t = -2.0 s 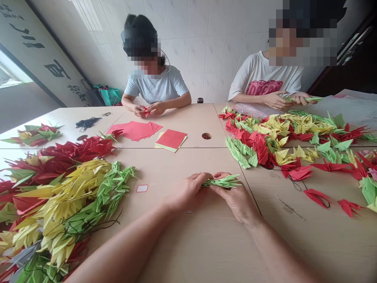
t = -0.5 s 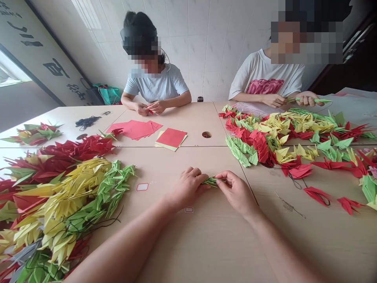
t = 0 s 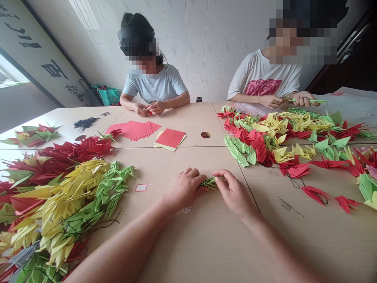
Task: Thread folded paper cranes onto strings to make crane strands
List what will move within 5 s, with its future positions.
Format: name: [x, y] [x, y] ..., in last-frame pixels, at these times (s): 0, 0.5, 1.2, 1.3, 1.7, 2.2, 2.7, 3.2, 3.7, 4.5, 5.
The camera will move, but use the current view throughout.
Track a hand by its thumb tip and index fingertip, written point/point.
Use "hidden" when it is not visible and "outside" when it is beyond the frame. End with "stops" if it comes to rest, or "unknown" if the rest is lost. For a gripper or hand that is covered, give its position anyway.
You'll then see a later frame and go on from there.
left hand: [209, 188]/[206, 181] [208, 189]/[208, 182] [214, 198]/[210, 163] [206, 180]/[204, 159] [195, 188]/[204, 160] [195, 188]/[209, 169] [193, 191]/[206, 160] [193, 191]/[204, 158] [198, 189]/[204, 158] [203, 189]/[208, 163] [207, 193]/[212, 176]
right hand: [216, 178]/[211, 175] [209, 185]/[204, 181] [208, 186]/[204, 178] [206, 188]/[204, 177] [208, 188]/[203, 182] [211, 184]/[206, 179] [213, 184]/[204, 176] [212, 188]/[201, 175] [223, 184]/[211, 169] [215, 183]/[208, 173] [215, 186]/[209, 183]

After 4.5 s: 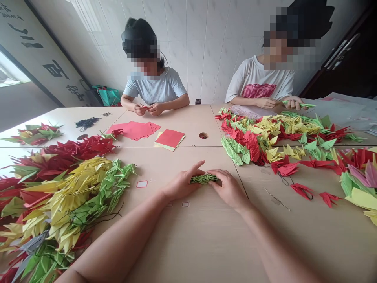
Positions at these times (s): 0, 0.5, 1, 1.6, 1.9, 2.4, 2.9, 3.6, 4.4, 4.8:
green paper crane strand: [204, 179] [207, 183] [220, 218] [206, 249] [202, 230] [202, 225] [209, 225] [214, 232] [226, 231] [230, 232]
left hand: [200, 185]/[205, 161] [203, 189]/[209, 174] [218, 225]/[223, 213] [210, 245]/[219, 234] [199, 228]/[206, 217] [198, 221]/[205, 216] [198, 213]/[206, 211] [196, 229]/[192, 203] outside/[217, 212] [221, 268]/[209, 203]
right hand: [211, 180]/[205, 171] [211, 183]/[206, 180] [224, 217]/[219, 213] [226, 236]/[221, 207] [239, 215]/[225, 201] [221, 205]/[208, 202] [226, 203]/[210, 201] [232, 210]/[218, 209] [244, 198]/[229, 201] [246, 198]/[231, 201]

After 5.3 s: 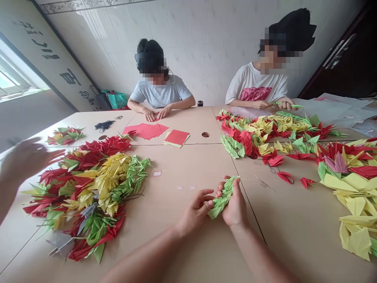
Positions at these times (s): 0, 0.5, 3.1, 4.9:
green paper crane strand: [223, 197] [220, 198] [252, 135] hidden
left hand: [214, 200]/[214, 192] [217, 212]/[210, 190] [205, 191]/[207, 189] unknown
right hand: [237, 178]/[226, 178] [234, 179]/[223, 180] [254, 131]/[258, 129] [105, 188]/[99, 180]

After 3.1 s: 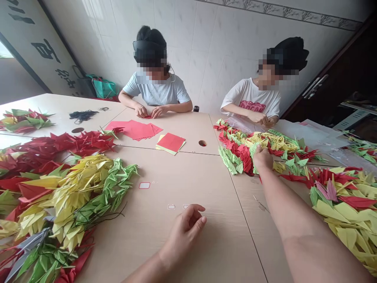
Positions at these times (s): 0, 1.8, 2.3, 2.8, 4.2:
green paper crane strand: [255, 153] hidden hidden hidden [255, 161]
yellow paper crane strand with black string: [82, 178] [82, 178] [98, 176] [137, 169] [137, 155]
yellow paper crane strand with looped string: hidden hidden [69, 194] [92, 180] [154, 190]
right hand: [253, 147]/[257, 146] [67, 208]/[60, 194] [97, 169]/[98, 169] [121, 172]/[128, 166] [126, 157]/[128, 156]

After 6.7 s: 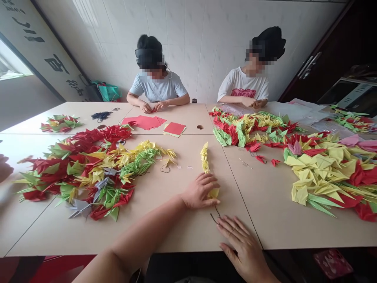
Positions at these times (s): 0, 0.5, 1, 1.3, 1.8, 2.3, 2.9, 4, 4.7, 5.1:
yellow paper crane strand with black string: [207, 169] [207, 163] [210, 166] [209, 166] [202, 164] [202, 179] [199, 181] [198, 183] stops
left hand: [218, 202]/[221, 187] [207, 187]/[215, 174] [207, 186]/[213, 177] [210, 186]/[211, 179] [192, 166]/[194, 160] [197, 169]/[195, 164] [190, 165]/[191, 160] [202, 176]/[198, 172] [197, 171]/[193, 168] [202, 176]/[199, 165]
right hand: [222, 243]/[214, 224] [223, 241]/[215, 228] [226, 240]/[217, 228] [225, 202]/[223, 189] [203, 169]/[201, 163] [209, 168]/[207, 163] [205, 173]/[199, 167] [205, 173]/[204, 169] [211, 167]/[209, 167] [208, 171]/[205, 170]

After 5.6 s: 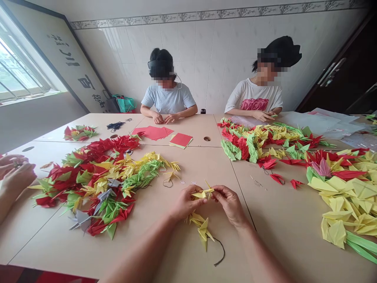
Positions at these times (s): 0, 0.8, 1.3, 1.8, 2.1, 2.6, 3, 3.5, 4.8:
yellow paper crane strand with black string: [201, 212] [200, 214] [198, 214] [199, 212] [200, 212] [199, 205] [200, 205] [203, 203] [205, 203]
left hand: [207, 201]/[204, 196] [206, 199]/[204, 196] [206, 199]/[204, 195] [205, 198]/[205, 196] [207, 201]/[206, 197] [204, 197]/[205, 193] [206, 200]/[205, 191] [205, 199]/[203, 189] [203, 203]/[205, 187]
right hand: [213, 191]/[210, 190] [212, 191]/[210, 190] [214, 189]/[212, 187] [216, 188]/[214, 185] [210, 195]/[211, 188] [217, 188]/[219, 183] [213, 192]/[214, 182] [214, 191]/[215, 181] [207, 192]/[207, 186]

